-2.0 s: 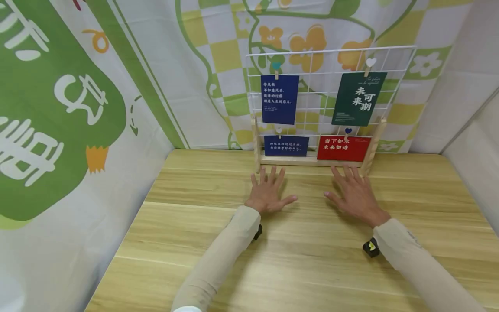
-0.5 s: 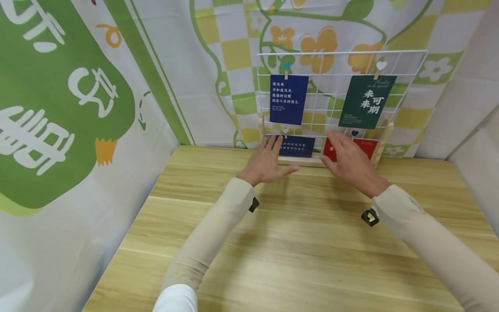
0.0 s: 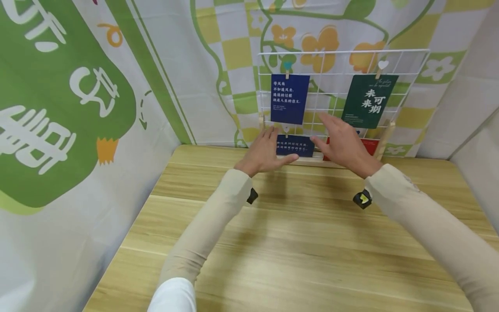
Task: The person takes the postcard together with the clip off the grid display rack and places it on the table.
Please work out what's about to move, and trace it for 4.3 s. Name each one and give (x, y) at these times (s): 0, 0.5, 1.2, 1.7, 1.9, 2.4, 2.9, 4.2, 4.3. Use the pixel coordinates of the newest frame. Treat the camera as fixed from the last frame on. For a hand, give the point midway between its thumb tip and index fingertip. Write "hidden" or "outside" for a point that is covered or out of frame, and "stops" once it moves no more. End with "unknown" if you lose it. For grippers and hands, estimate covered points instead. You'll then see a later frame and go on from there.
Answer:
left hand: (280, 141) (273, 131) (269, 116) (264, 110) (265, 108) (266, 106) (268, 104) (265, 100) (265, 101)
right hand: (306, 126) (301, 111) (293, 92) (290, 79) (287, 76) (278, 72) (277, 76) (278, 64) (276, 61)

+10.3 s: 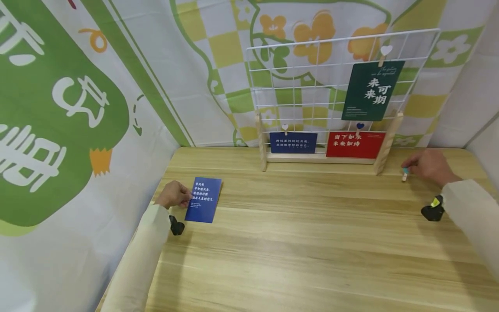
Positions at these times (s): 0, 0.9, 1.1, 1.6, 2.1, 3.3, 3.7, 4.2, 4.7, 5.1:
blue portrait postcard: (203, 199) (206, 200) (207, 201) (205, 202) (204, 204) (191, 215) stops
left hand: (185, 197) (185, 200) (185, 200) (183, 200) (183, 202) (188, 190) (202, 183) (220, 173) (239, 163) (248, 154)
right hand: (396, 168) (396, 170) (397, 170) (396, 170) (397, 171) (405, 166) (409, 163) (411, 158) (416, 143) (420, 131)

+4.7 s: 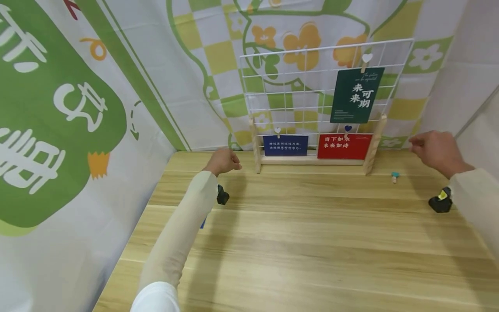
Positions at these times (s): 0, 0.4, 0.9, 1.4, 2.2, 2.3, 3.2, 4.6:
left hand: (234, 165) (243, 157) (255, 148) (271, 136) (300, 118) (302, 115) (317, 113) (326, 102)
right hand: (399, 144) (402, 132) (399, 119) (391, 102) (372, 75) (370, 74) (359, 60) (353, 56)

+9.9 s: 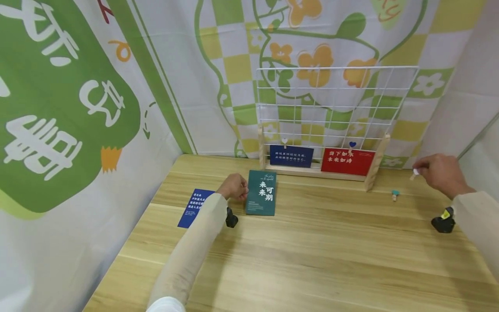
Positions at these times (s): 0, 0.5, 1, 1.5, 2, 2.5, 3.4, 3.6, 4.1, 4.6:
dark green postcard: (261, 192) (254, 198) (248, 202) (246, 205) (242, 209) (239, 211) (233, 211) stops
white heart clip: (415, 174) (415, 181) (413, 188) (409, 193) (405, 197) stops
left hand: (240, 192) (233, 196) (228, 200) (225, 203) (222, 206) (220, 208) (212, 209) stops
right hand: (406, 168) (405, 175) (403, 182) (400, 187) (396, 191) stops

